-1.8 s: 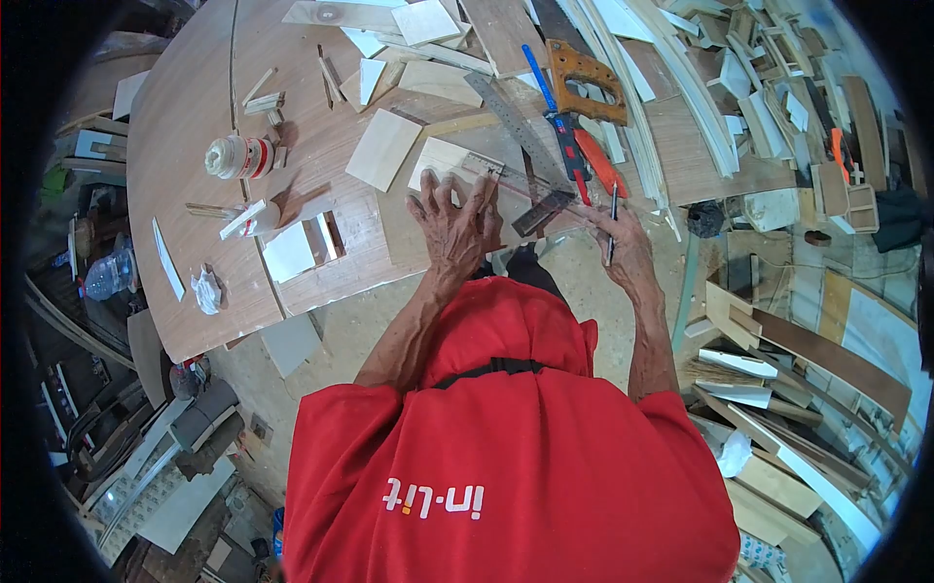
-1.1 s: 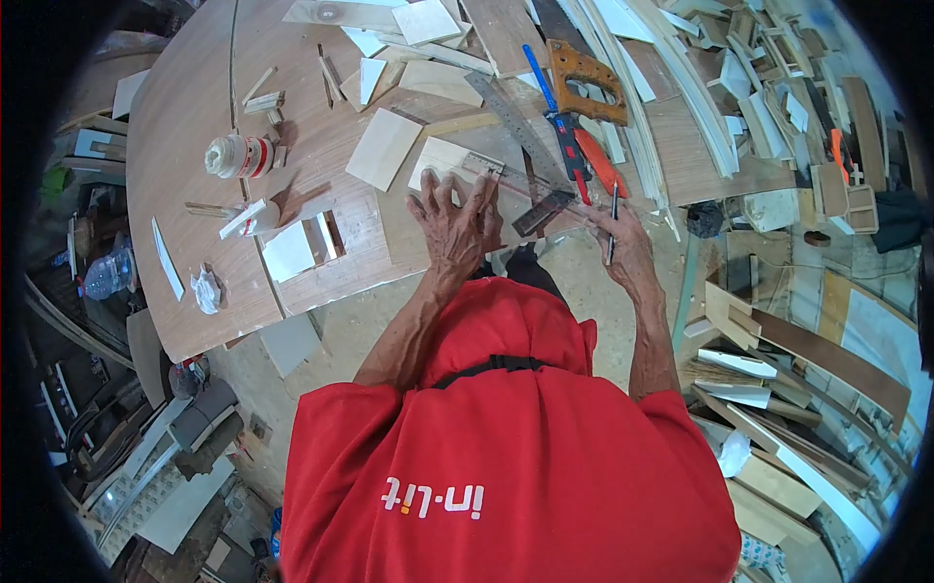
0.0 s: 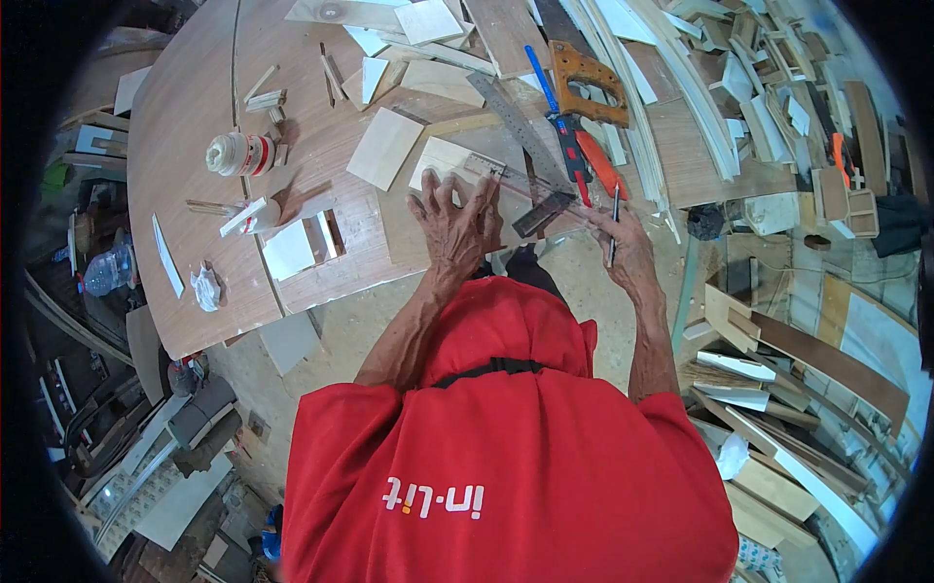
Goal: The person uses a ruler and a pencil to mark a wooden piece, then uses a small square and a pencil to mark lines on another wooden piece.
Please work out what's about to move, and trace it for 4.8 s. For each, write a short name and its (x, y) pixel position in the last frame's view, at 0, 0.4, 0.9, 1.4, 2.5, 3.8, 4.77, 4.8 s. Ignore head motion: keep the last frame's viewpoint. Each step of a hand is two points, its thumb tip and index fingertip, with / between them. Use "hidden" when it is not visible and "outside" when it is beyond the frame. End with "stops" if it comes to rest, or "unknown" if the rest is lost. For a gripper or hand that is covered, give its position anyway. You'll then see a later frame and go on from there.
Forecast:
clear plastic ruler: (534, 189) (534, 189) (534, 188) (529, 187) hidden (532, 187) (519, 222) (520, 222)
dark pencil: (614, 227) (616, 227) (619, 230) (576, 173) (476, 122) (596, 230) (549, 289) (549, 289)
left hand: (489, 214)/(488, 179) (490, 214)/(490, 180) (490, 213)/(488, 180) (493, 213)/(489, 179) (493, 210)/(489, 179) (492, 215)/(487, 177) (462, 206)/(453, 152) (465, 207)/(455, 150)
right hand: (598, 234)/(586, 212) (599, 235)/(587, 212) (602, 235)/(590, 210) (547, 154)/(541, 151) (466, 149)/(472, 132) (587, 229)/(588, 201) (531, 282)/(547, 259) (530, 283)/(547, 259)

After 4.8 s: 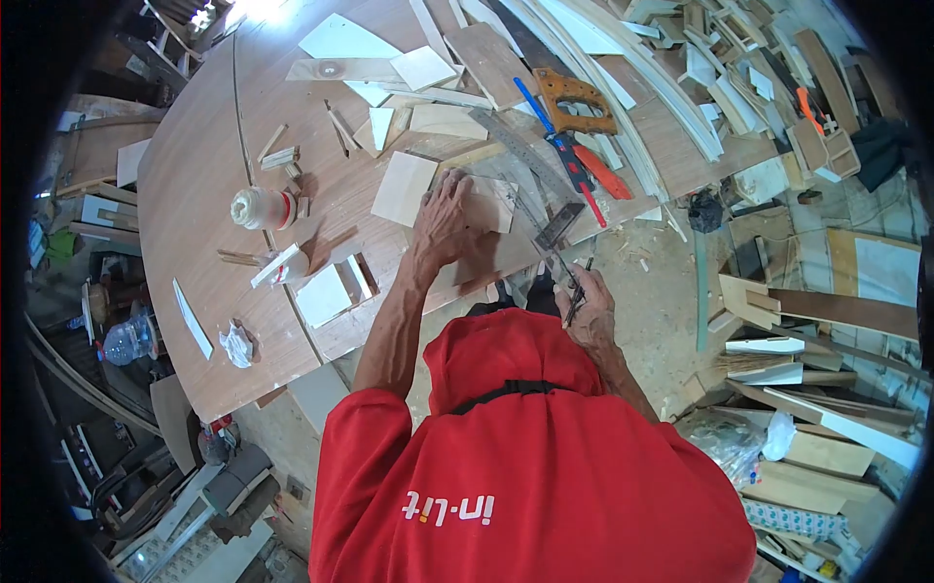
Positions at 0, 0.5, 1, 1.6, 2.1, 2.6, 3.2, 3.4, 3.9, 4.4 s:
clear plastic ruler: (540, 236) (522, 233) (516, 236) (512, 240) (508, 245) (508, 249) stops
dark pencil: (578, 293) (564, 293) (558, 292) (551, 295) (542, 306) (541, 311) (541, 311) (541, 311) (542, 312) (530, 316)
right hand: (560, 290)/(571, 265) (548, 290)/(556, 264) (544, 292)/(552, 265) (531, 301)/(540, 266) (522, 312)/(533, 276) (523, 317)/(533, 281) (523, 315)/(533, 280) (523, 316)/(533, 280) (524, 315)/(535, 279) (514, 318)/(523, 284)

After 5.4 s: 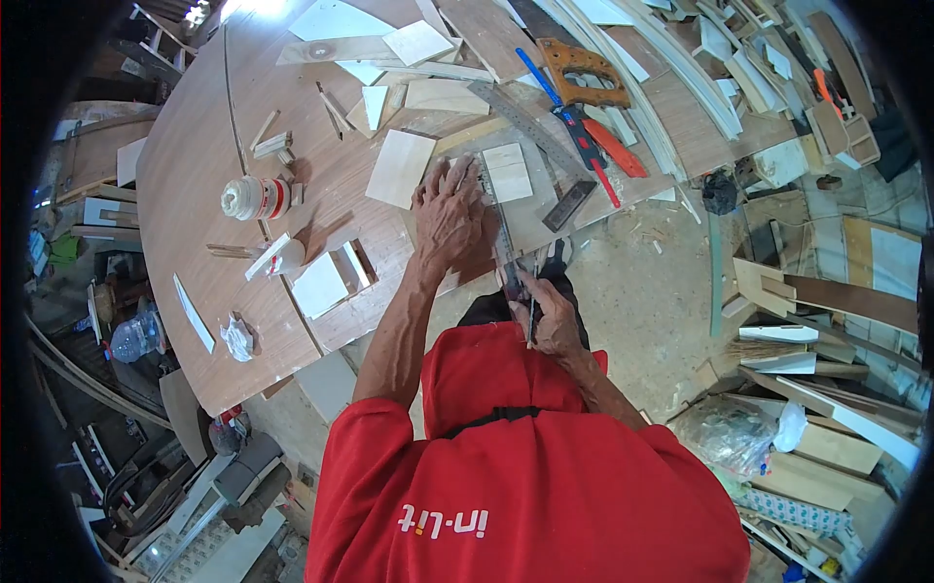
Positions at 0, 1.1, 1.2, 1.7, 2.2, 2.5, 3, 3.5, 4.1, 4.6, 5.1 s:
dark pencil: (533, 303) (537, 302) (537, 302) (540, 302) (539, 302) (539, 301) (569, 240) (526, 182) (525, 184) (520, 175) (525, 184)
right hand: (516, 307)/(523, 272) (523, 303)/(527, 269) (525, 301)/(529, 269) (525, 303)/(531, 268) (524, 304)/(528, 268) (524, 303)/(529, 269) (560, 224)/(551, 217) (510, 171)/(508, 169) (509, 174)/(506, 171) (501, 164)/(499, 160) (512, 175)/(509, 177)

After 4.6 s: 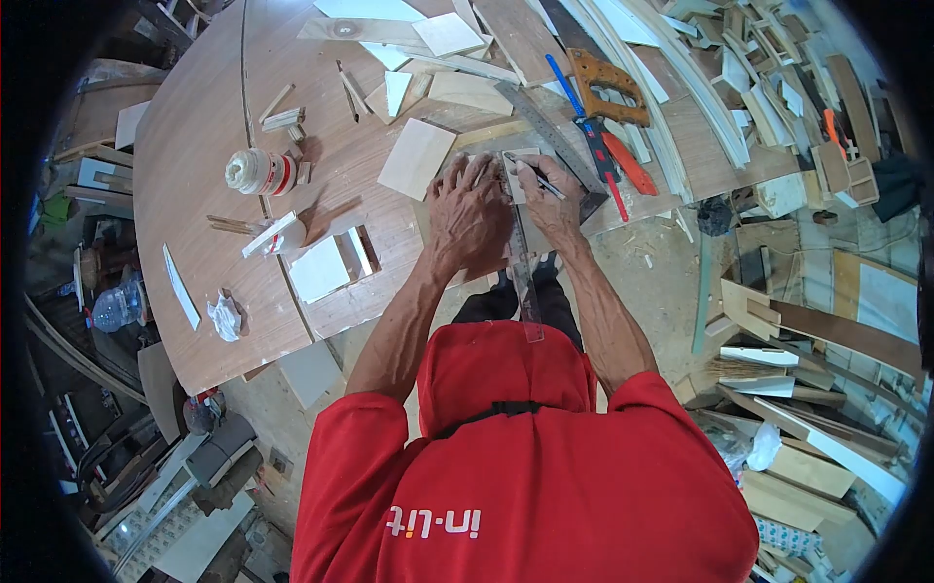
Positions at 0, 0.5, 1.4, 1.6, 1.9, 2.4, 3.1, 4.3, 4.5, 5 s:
clear plastic ruler: (518, 243) (518, 243) (517, 241) (520, 241) (525, 234) (568, 168) (560, 130) stops
dark pencil: (539, 179) (542, 189) (582, 295) (567, 316) (580, 315) (625, 244) (597, 195) (592, 182) (593, 200) (602, 183)
left hand: (495, 204)/(495, 164) (498, 204)/(494, 165) (495, 203)/(493, 163) (496, 201)/(493, 162) (497, 195)/(482, 155) (440, 174)/(415, 138) (435, 174)/(395, 137) (466, 194)/(462, 166) (478, 204)/(465, 165) (494, 215)/(472, 182)
right hand: (522, 166)/(518, 162) (530, 179)/(526, 180) (564, 284)/(569, 284) (544, 306)/(559, 305) (546, 303)/(556, 306) (599, 227)/(606, 231) (583, 191)/(589, 179) (575, 165)/(572, 156) (575, 185)/(568, 181) (584, 179)/(594, 173)

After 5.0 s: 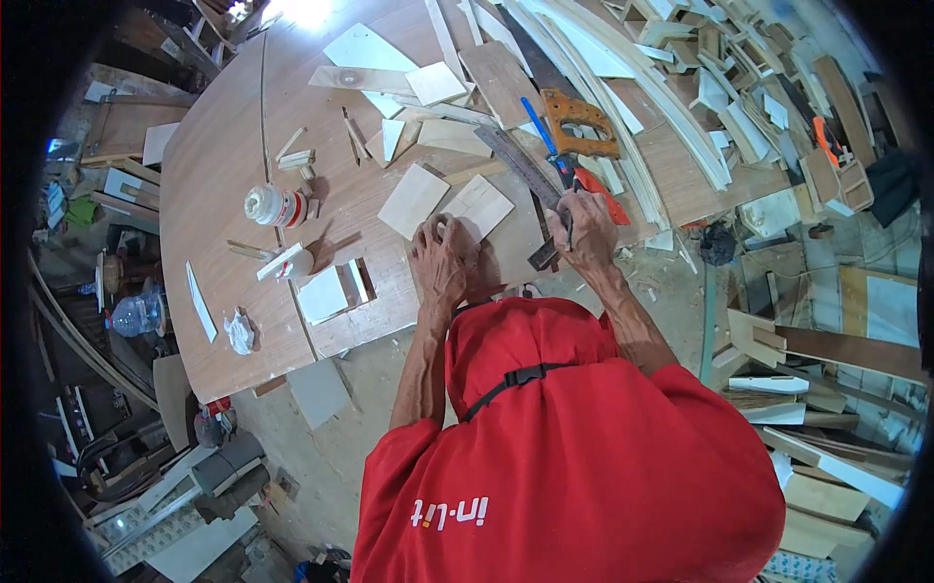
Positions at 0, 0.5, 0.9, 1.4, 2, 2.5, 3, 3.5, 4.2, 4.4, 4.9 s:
clear plastic ruler: (525, 168) (527, 168) (529, 171) (506, 245) (498, 257) (500, 262) stops
dark pencil: (571, 216) (563, 210) (578, 222) (547, 307) (531, 330) stops
left hand: (475, 250)/(454, 220) (489, 250)/(459, 223) (490, 249)/(471, 234) (479, 224)/(467, 180) (488, 232)/(486, 196) (489, 237)/(473, 197) stops
right hand: (554, 213)/(564, 207) (553, 208)/(561, 201) (555, 207)/(565, 213) (526, 292)/(533, 296) (510, 331)/(526, 315) (508, 330)/(522, 309) stops

